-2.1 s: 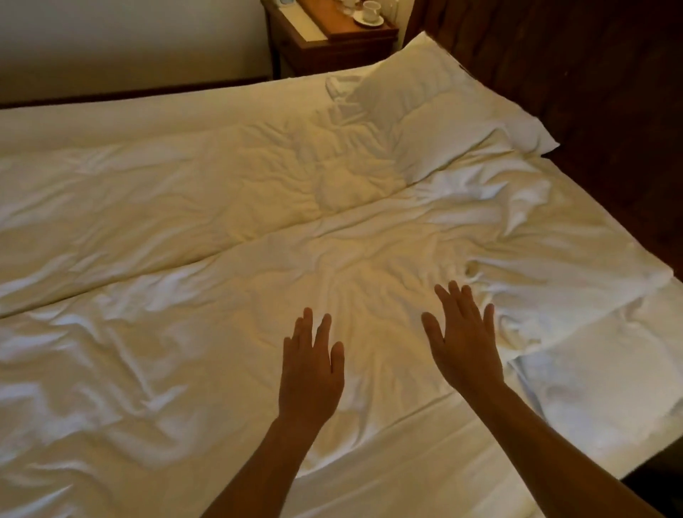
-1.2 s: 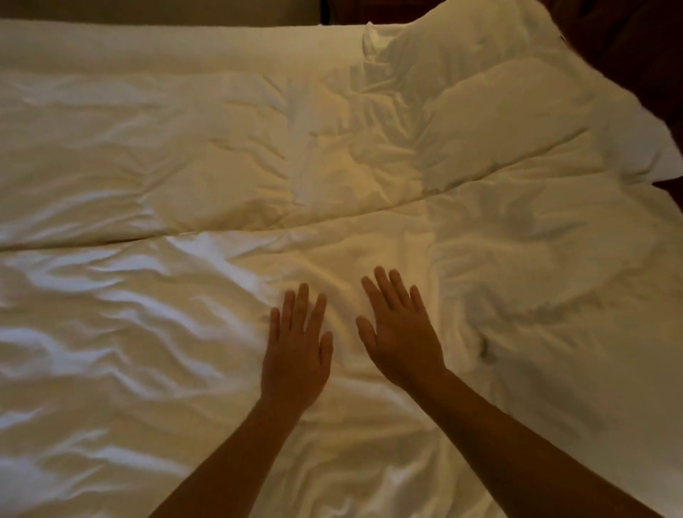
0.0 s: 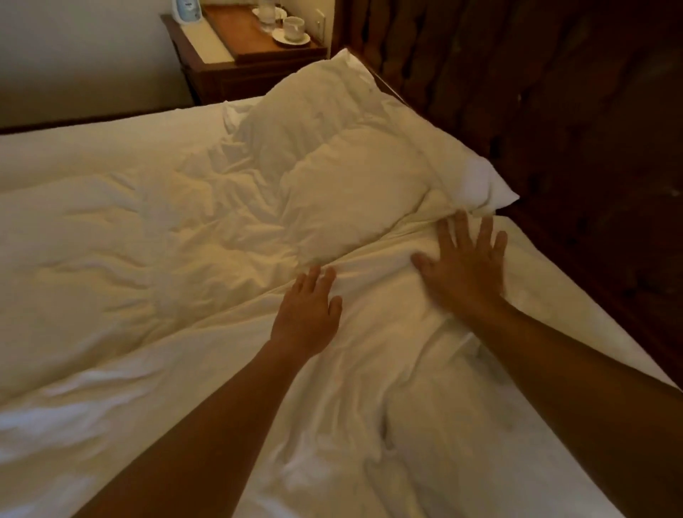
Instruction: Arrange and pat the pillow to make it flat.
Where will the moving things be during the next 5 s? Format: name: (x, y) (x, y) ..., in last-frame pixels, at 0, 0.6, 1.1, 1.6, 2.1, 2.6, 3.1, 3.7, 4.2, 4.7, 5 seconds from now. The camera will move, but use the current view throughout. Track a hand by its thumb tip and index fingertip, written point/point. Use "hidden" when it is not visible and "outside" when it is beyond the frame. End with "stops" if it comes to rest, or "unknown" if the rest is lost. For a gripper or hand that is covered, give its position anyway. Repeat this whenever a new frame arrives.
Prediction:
white duvet: (267, 315) (267, 315) (267, 315) (267, 315) (235, 363) (193, 333) (184, 278) (290, 216) (319, 190) (322, 167) (306, 170)
left hand: (337, 294)/(330, 265) (417, 322)/(417, 285) (472, 374)/(471, 329) outside/(447, 469) outside/(450, 500) (360, 413)/(383, 375) (508, 90)/(469, 72) (295, 26)/(296, 32) (295, 38)/(298, 49) (329, 20)/(324, 38) (326, 60)/(318, 74)
right hand: (418, 250)/(446, 215) (474, 371)/(469, 324) (674, 472)/(669, 423) outside outside/(669, 472) (655, 348)/(647, 304) (562, 14)/(556, 32) (372, 13)/(403, 30) (352, 61)/(368, 77) (362, 47)/(373, 48) (328, 91)/(347, 70)

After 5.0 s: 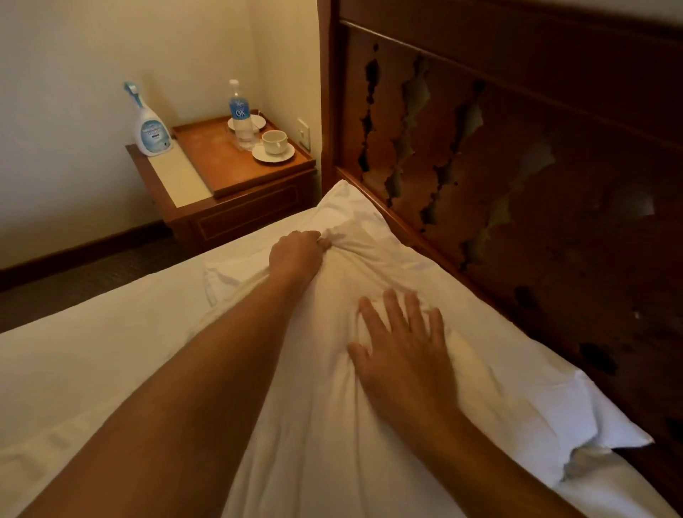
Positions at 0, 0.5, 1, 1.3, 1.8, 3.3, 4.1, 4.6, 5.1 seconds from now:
white duvet: (320, 395) (328, 436) (309, 497) stops
left hand: (326, 234)/(317, 245) (362, 291)/(356, 259) (368, 287)/(363, 258) (372, 297)/(363, 268) outside unknown
right hand: (345, 336)/(365, 287) (377, 346)/(391, 302) (419, 432)/(425, 374) (455, 460)/(465, 404) outside unknown

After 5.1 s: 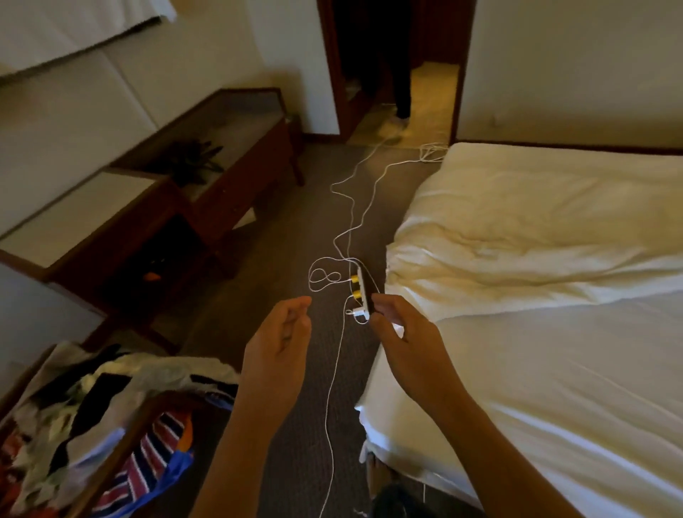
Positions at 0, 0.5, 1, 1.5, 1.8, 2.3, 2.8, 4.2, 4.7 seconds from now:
white duvet: (544, 240) (544, 240) (544, 240) (544, 240) (485, 254) (504, 223) (492, 197) (469, 220) (468, 223)
left hand: (303, 316)/(309, 296) (302, 213)/(311, 204) (349, 199)/(358, 195) (392, 276)/(402, 277) (399, 277)/(410, 274) (404, 207)/(406, 204) (398, 151)/(405, 152) (428, 163)/(421, 173) (430, 166)/(423, 176)
right hand: (374, 311)/(373, 294) (354, 218)/(356, 212) (389, 230)/(404, 230) (410, 305)/(418, 319) (412, 283)/(410, 287) (411, 193)/(409, 199) (408, 145)/(410, 144) (463, 150)/(469, 157) (464, 152)/(470, 162)

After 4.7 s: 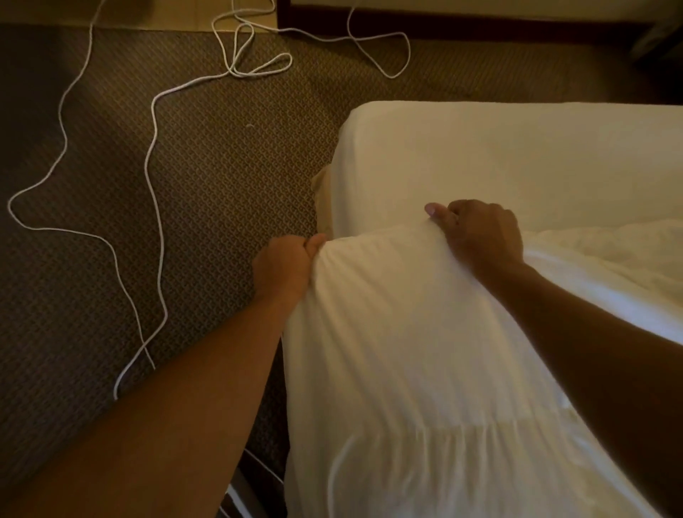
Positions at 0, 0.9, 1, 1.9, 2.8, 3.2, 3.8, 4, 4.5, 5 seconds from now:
white duvet: (448, 363) outside stops
left hand: (318, 233)/(301, 256) (375, 435)/(369, 381) (352, 458)/(346, 404) outside unknown
right hand: (432, 201)/(449, 230) (442, 422)/(465, 367) (471, 471)/(500, 420) outside unknown

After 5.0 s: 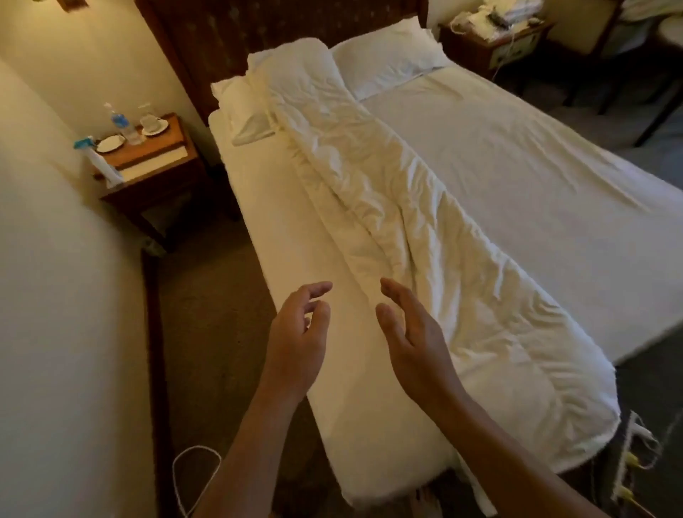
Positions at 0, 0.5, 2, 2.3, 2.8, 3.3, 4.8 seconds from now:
white duvet: (416, 235) (416, 235) (412, 246) (416, 252) (396, 241) (396, 244) (426, 255)
left hand: (325, 296)/(333, 280) (258, 238)/(272, 226) (376, 252)/(391, 244) (383, 250)/(393, 248) (357, 233)/(363, 236) (340, 247)/(350, 253) (430, 218)/(439, 204)
right hand: (380, 302)/(382, 277) (279, 262)/(298, 251) (387, 276)/(404, 276) (399, 286)/(404, 284) (381, 282)/(381, 279) (367, 290)/(368, 288) (479, 271)/(509, 284)

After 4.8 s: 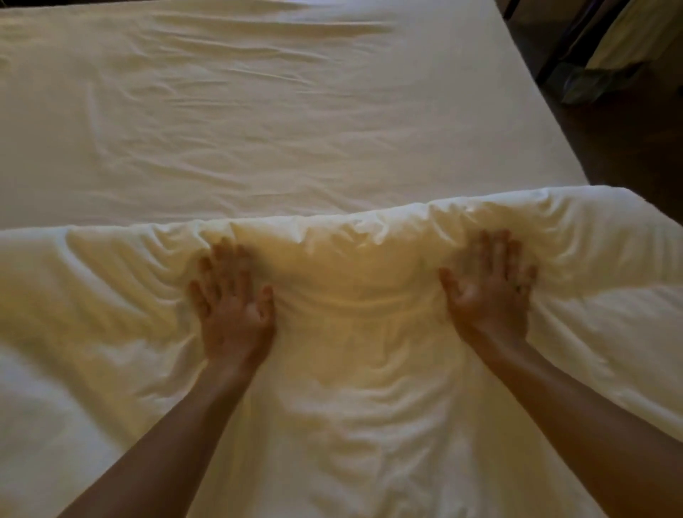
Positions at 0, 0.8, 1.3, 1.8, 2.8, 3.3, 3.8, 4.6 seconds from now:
white duvet: (352, 347) (352, 347) (352, 347) (352, 347) (39, 386) outside (83, 390) (83, 390)
left hand: (264, 286)/(238, 248) (244, 248)/(231, 221) (197, 504)/(206, 433) outside outside outside outside outside
right hand: (445, 267)/(483, 232) (455, 237)/(490, 217) (309, 459)/(342, 396) outside outside outside (160, 479)/(207, 421) (161, 300)/(207, 265)

